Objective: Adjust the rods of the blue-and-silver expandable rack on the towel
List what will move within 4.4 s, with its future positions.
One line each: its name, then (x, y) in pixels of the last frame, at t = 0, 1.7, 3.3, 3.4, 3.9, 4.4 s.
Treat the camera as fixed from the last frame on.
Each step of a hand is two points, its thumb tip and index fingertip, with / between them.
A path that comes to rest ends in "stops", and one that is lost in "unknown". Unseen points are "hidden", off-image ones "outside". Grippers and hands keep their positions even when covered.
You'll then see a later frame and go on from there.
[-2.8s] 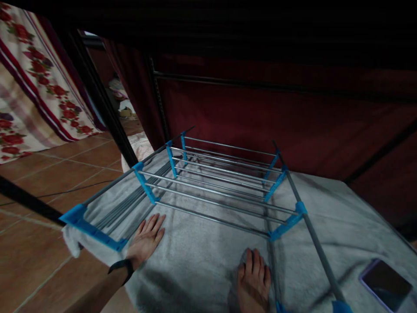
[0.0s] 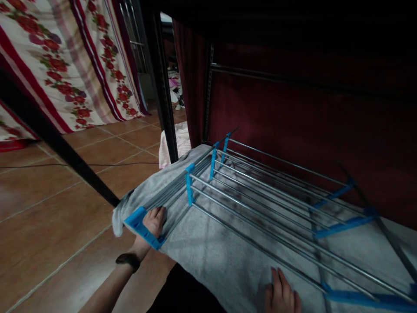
silver metal rod: (179, 184) (230, 298) (248, 264) (247, 264) (249, 256) (249, 257)
left hand: (162, 217)/(166, 211) (152, 294)/(152, 298) (226, 254)/(230, 248) stops
right hand: (272, 286)/(274, 267) (277, 301)/(271, 286) unknown

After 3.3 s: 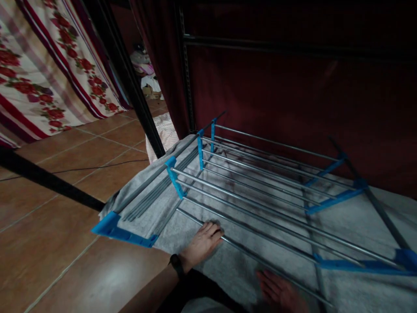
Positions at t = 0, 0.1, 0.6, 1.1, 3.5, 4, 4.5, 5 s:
silver metal rod: (241, 250) (241, 249) (242, 242) (242, 243) (235, 247) (235, 247) (235, 246) (231, 242)
left hand: (221, 241)/(225, 235) (220, 241)/(225, 235) (220, 241)/(222, 235) (220, 241)/(223, 235) (225, 205)/(221, 201) (225, 204)/(220, 200) (222, 248)/(229, 237) (217, 240)/(221, 239)

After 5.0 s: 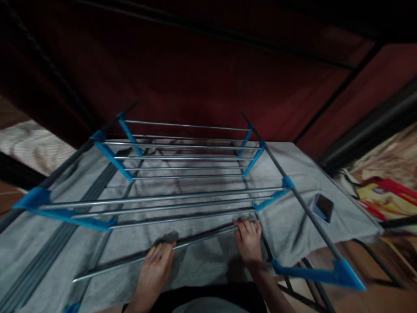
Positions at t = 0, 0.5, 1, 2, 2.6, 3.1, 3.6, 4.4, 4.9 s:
silver metal rod: (188, 243) (197, 230) (197, 223) (189, 220) (192, 219) (187, 217) (184, 219) stops
left hand: (172, 251)/(178, 246) (181, 245)/(184, 235) (181, 236)/(185, 224) (180, 227)/(188, 216) (181, 224)/(189, 215) (179, 222)/(188, 213) (182, 223)/(189, 214) (59, 220)/(100, 217) (59, 220)/(99, 222)
right hand: (241, 229)/(234, 224) (245, 214)/(237, 211) (248, 214)/(241, 207) (255, 213)/(264, 205) unknown

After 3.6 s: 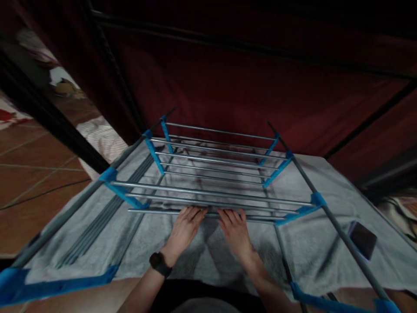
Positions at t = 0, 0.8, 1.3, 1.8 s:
left hand: (202, 218)/(209, 211) (114, 194)/(139, 199) (114, 195)/(138, 202) (116, 192)/(135, 200)
right hand: (225, 221)/(218, 210) (224, 219)/(221, 212) (185, 220)/(178, 210) (144, 207)/(141, 203)

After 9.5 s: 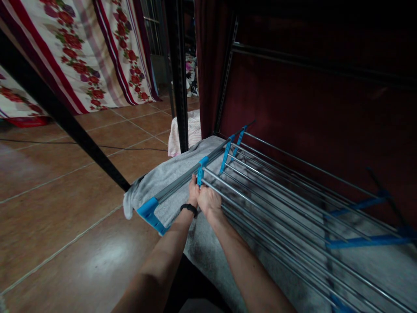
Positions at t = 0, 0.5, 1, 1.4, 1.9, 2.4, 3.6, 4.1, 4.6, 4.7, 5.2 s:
silver metal rod: (251, 233) (251, 235) (250, 234) (250, 233) (251, 237) (250, 237) (248, 231) (263, 237) (254, 231) (254, 230) (250, 234)
right hand: (198, 188)/(201, 192) (198, 188)/(200, 194) (199, 193)/(202, 193) (201, 193)/(202, 195) (201, 198)/(203, 199) (215, 209)/(211, 199) (282, 291)/(278, 279) outside (355, 298)/(348, 294) (356, 295)/(350, 294) (360, 301)/(352, 298)

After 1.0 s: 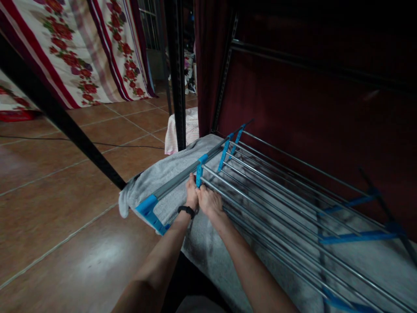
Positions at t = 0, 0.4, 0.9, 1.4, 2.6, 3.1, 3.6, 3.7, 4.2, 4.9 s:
silver metal rod: (248, 231) (248, 231) (248, 234) (248, 235) (245, 229) (260, 234) (251, 228) (251, 228) (247, 231) (248, 230)
left hand: (192, 172)/(198, 180) (197, 193)/(196, 184) (197, 200)/(196, 188) (200, 203)/(196, 193) (201, 201)/(193, 191) (209, 210)/(217, 194) (213, 209)/(215, 206) (212, 208)/(216, 206) (204, 209)/(211, 214) (219, 218)/(221, 216)
right hand: (197, 191)/(200, 192) (198, 191)/(200, 193) (199, 196)/(201, 197) (212, 207)/(209, 198) (277, 285)/(274, 274) (338, 309)/(346, 310) (346, 290)/(339, 287) (346, 287)/(341, 287) (350, 293)/(343, 290) (351, 295)/(342, 290)

